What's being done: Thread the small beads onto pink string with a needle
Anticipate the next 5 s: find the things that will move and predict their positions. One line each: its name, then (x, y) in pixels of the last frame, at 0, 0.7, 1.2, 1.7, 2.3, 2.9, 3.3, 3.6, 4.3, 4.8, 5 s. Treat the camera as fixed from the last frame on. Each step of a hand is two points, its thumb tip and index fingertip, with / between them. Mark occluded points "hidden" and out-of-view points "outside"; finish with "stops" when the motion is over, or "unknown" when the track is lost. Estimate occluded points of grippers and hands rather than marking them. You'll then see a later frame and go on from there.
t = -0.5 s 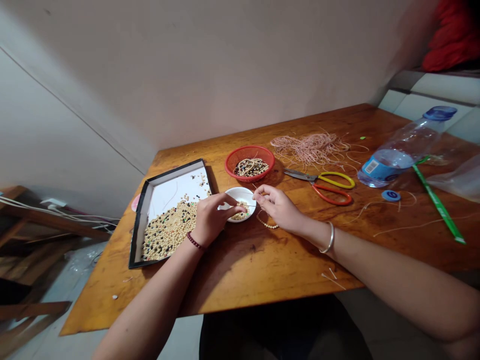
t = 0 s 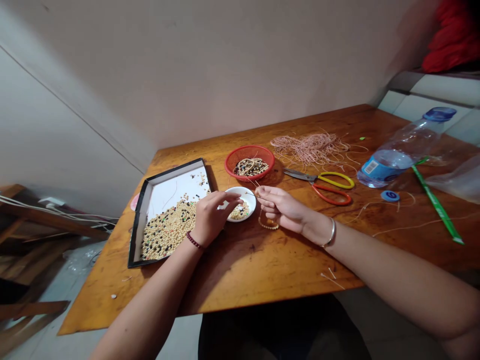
left hand: (241, 202)/(239, 200) (243, 201)/(237, 192) (243, 202)/(237, 192) (242, 202)/(237, 192) (242, 202)/(239, 196) (246, 205)/(244, 199) (244, 212)/(244, 201) (245, 219)/(245, 203) (244, 217)/(241, 218) stops

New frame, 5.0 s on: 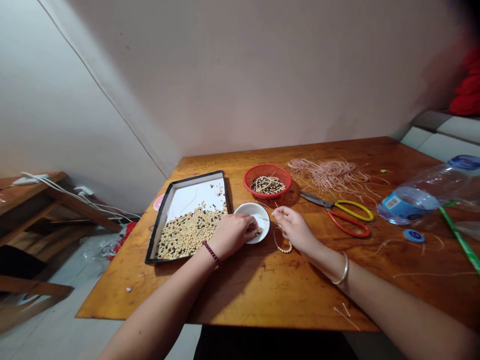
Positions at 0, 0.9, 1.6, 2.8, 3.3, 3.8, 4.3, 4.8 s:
left hand: (257, 231)/(253, 231) (255, 222)/(253, 222) (258, 219)/(256, 219) (259, 217)/(257, 218) (259, 218)/(257, 218) (261, 221)/(258, 220) (262, 218)/(259, 215) (263, 221)/(260, 217)

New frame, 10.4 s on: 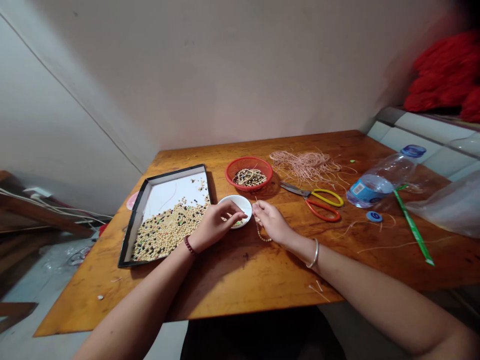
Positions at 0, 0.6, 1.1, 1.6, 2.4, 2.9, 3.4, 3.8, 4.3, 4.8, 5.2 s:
left hand: (244, 214)/(242, 217) (235, 221)/(230, 219) (235, 220)/(233, 223) (233, 217)/(232, 218) (234, 223)/(232, 224) (236, 222)/(231, 225) (242, 216)/(239, 211) (241, 211)/(238, 209) (242, 211)/(238, 209) (243, 212)/(238, 211) (244, 214)/(240, 213)

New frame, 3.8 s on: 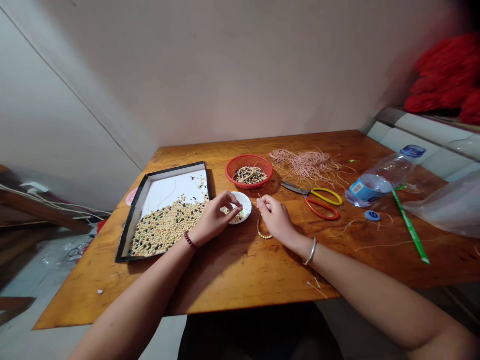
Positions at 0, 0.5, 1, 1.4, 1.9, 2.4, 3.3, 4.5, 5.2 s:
left hand: (242, 209)/(238, 207) (243, 208)/(238, 207) (243, 210)/(239, 208) (244, 212)/(241, 211) (249, 220)/(245, 220) (247, 222)/(250, 223) (248, 223)/(252, 221) (237, 219)/(233, 220) (241, 213)/(242, 213)
right hand: (258, 200)/(260, 211) (261, 198)/(262, 209) (260, 199)/(262, 210) (259, 200)/(260, 210) (253, 205)/(255, 214) (251, 208)/(252, 218) (252, 206)/(253, 216) (259, 198)/(259, 208) (256, 201)/(256, 211)

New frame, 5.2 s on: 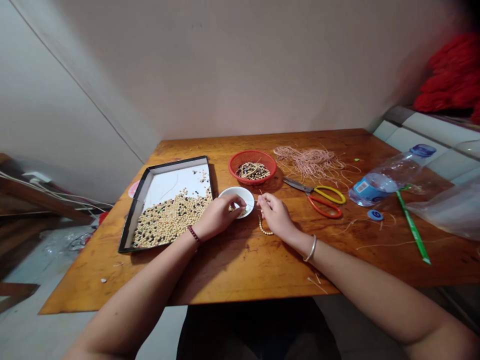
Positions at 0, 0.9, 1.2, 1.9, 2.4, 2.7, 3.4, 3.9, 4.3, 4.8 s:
left hand: (243, 208)/(244, 208) (247, 205)/(244, 206) (246, 206)/(245, 206) (246, 206)/(246, 205) (248, 207)/(246, 205) (249, 209)/(246, 206) (248, 203)/(239, 195) stops

